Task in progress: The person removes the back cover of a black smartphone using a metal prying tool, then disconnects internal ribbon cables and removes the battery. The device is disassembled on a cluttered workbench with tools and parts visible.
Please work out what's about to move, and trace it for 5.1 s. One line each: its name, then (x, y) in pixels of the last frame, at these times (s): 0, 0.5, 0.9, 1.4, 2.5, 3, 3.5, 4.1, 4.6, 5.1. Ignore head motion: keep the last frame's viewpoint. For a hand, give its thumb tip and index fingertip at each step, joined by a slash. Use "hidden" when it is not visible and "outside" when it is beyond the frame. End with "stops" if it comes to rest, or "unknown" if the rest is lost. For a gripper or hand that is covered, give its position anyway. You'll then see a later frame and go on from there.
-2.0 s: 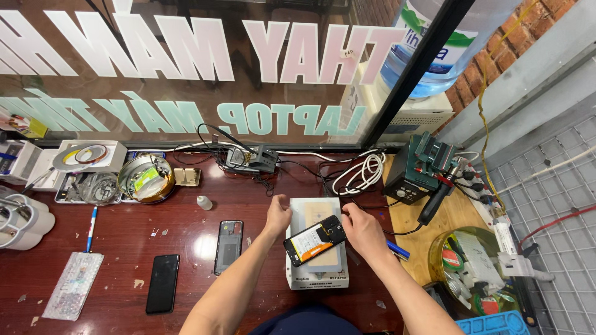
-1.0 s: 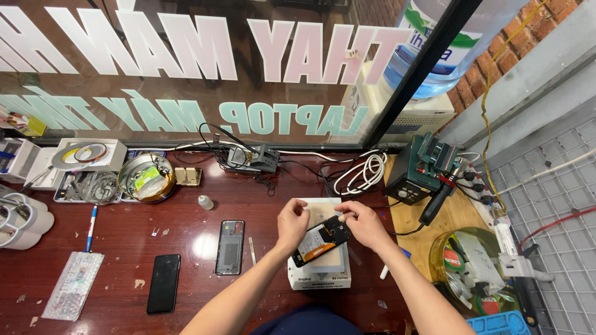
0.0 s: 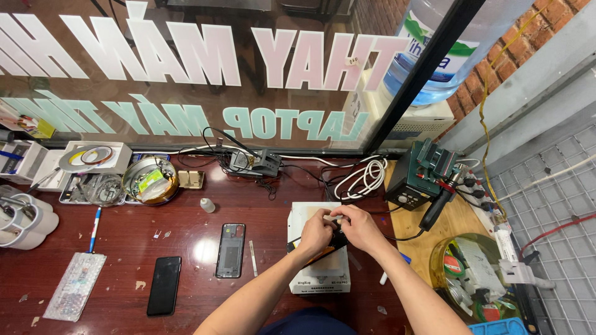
silver precision screwdriver: (335, 219) (360, 219) (373, 225) (373, 224) (360, 224) (361, 226) (359, 222) (355, 224) stops
left hand: (326, 227)/(331, 212) (337, 232)/(347, 218) (341, 234)/(346, 228) (343, 232)/(349, 227) (296, 216)/(295, 210) (297, 215)/(296, 207) (285, 218)/(287, 211) (290, 226)/(292, 217) (324, 260)/(321, 237) (318, 262)/(314, 238)
right hand: (341, 219)/(333, 213) (362, 216)/(355, 208) (375, 220)/(369, 211) (375, 221)/(369, 212) (363, 220)/(356, 213) (362, 222)/(355, 213) (358, 217)/(356, 211) (356, 218)/(354, 211) stops

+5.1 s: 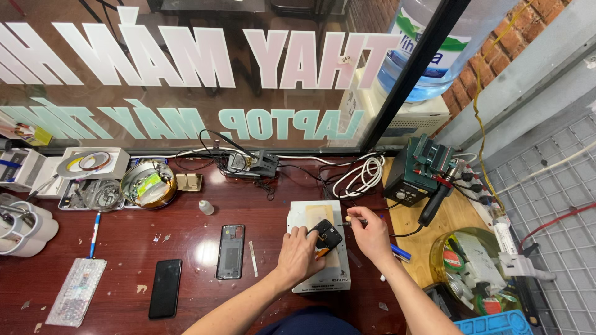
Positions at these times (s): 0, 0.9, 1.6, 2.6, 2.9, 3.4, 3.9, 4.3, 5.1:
silver precision screwdriver: (353, 222) hidden (360, 224) (346, 220) (345, 216) (345, 215) (339, 217) stops
left hand: (319, 260)/(314, 236) (326, 250)/(319, 225) (330, 255)/(323, 227) (333, 258)/(325, 227) (333, 259)/(325, 227) (333, 259)/(325, 226) (333, 259)/(325, 227) (333, 259)/(322, 228) (329, 263)/(318, 242)
right hand: (352, 218)/(351, 210) (339, 251)/(342, 247) (374, 213)/(369, 217) (341, 218)/(343, 210) (346, 211)/(348, 202) (345, 211)/(348, 204) (339, 214)/(341, 211) (337, 210)/(337, 207) (338, 212)/(330, 207)

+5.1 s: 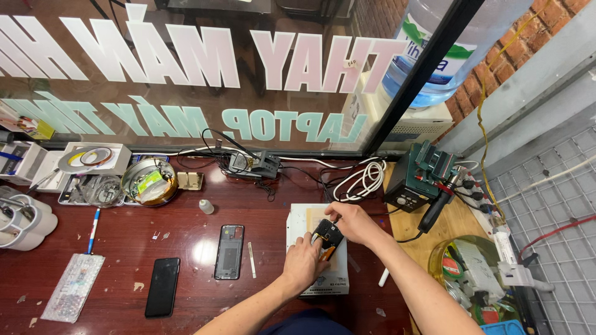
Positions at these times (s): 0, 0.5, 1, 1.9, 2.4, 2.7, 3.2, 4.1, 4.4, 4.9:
silver precision screwdriver: (335, 221) (337, 221) (337, 220) (336, 221) (337, 217) (335, 219) (353, 217) (345, 220) stops
left hand: (327, 268)/(316, 246) (328, 267)/(318, 245) (328, 267)/(318, 244) (328, 267)/(319, 243) (329, 267)/(320, 243) (327, 223)/(331, 218) (331, 225)/(333, 225) (299, 216)/(297, 216) (299, 216)/(299, 216) (304, 218)/(305, 216)
right hand: (337, 217)/(330, 211) (339, 212)/(337, 209) (338, 214)/(336, 208) (336, 215)/(337, 211) (337, 213)/(329, 207) (339, 212)/(332, 206) (359, 211)/(351, 204) (346, 221)/(349, 217) (345, 226)/(339, 217) (347, 224)/(336, 219)

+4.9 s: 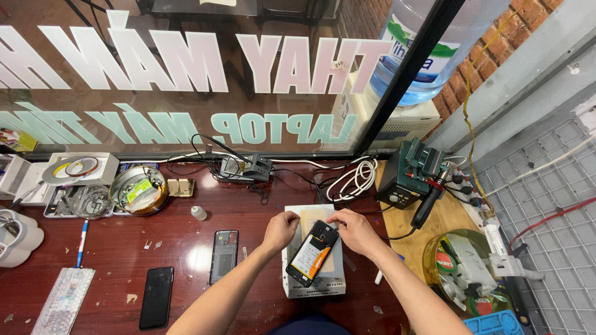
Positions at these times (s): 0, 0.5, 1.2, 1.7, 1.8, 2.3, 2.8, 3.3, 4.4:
silver precision screwdriver: (336, 224) (333, 222) (338, 224) (349, 223) (354, 225) (358, 224) (350, 225) (356, 229) (345, 226)
left hand: (297, 220)/(298, 219) (322, 255)/(320, 234) (321, 245)/(321, 237) (328, 232)/(337, 214) (329, 233)/(340, 217) (333, 234)/(343, 217) (286, 219)/(283, 211) (292, 215)/(290, 210) (320, 257)/(320, 243)
right hand: (339, 225)/(329, 220) (336, 222)/(325, 216) (341, 221)/(332, 211) (350, 221)/(347, 210) (354, 223)/(350, 212) (357, 223)/(353, 212) (350, 224)/(345, 216) (355, 228)/(353, 219) (349, 223)/(349, 219)

